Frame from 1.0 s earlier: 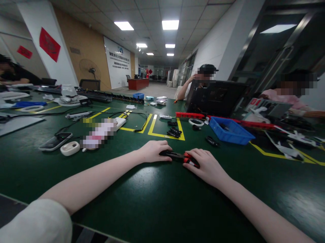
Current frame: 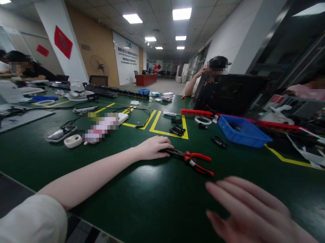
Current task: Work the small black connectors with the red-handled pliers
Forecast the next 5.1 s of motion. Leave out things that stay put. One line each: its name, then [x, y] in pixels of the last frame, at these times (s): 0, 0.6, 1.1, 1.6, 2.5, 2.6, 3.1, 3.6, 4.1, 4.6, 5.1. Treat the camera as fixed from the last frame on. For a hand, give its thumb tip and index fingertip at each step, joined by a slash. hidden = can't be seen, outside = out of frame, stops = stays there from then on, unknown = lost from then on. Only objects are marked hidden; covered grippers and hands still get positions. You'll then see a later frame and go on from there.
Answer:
red-handled needle-nose pliers: [187, 157] [188, 156] [189, 157] [191, 157] [191, 158] [192, 158] stops
left hand: [169, 155]/[174, 149] [169, 155]/[172, 150] [169, 155]/[172, 150] [169, 155]/[173, 149] [169, 155]/[173, 150] [169, 155]/[173, 150] [169, 154]/[174, 149] [169, 155]/[173, 150] [168, 155]/[174, 150] [169, 154]/[174, 145] [170, 156]/[166, 149]

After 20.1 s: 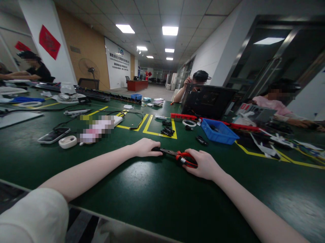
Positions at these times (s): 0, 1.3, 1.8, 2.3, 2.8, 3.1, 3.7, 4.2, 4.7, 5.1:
left hand: [162, 154]/[157, 150] [162, 154]/[157, 150] [161, 155]/[157, 150] [161, 155]/[157, 150] [161, 155]/[157, 150] [162, 155]/[157, 150] [161, 156]/[158, 149] [161, 155]/[163, 148] stops

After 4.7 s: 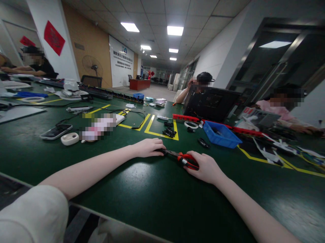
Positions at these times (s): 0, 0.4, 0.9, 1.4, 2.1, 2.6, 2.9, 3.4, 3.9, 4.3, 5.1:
red-handled needle-nose pliers: [180, 157] [180, 156] [181, 157] [181, 156] [180, 153] [180, 152] [180, 152] [184, 156] [184, 159] [184, 160] [185, 163]
small black connector: [160, 151] [160, 150] [161, 151] [162, 150] [161, 149] [162, 148] [162, 149] [167, 155] [166, 157] [166, 158] [164, 158]
right hand: [186, 167]/[186, 156] [185, 167]/[186, 156] [185, 165]/[186, 157] [185, 165]/[187, 154] [185, 164]/[186, 150] [185, 163]/[186, 147] [186, 162]/[185, 146] [188, 161]/[185, 151] [186, 162]/[185, 154] [186, 163]/[184, 154] [183, 166]/[185, 159]

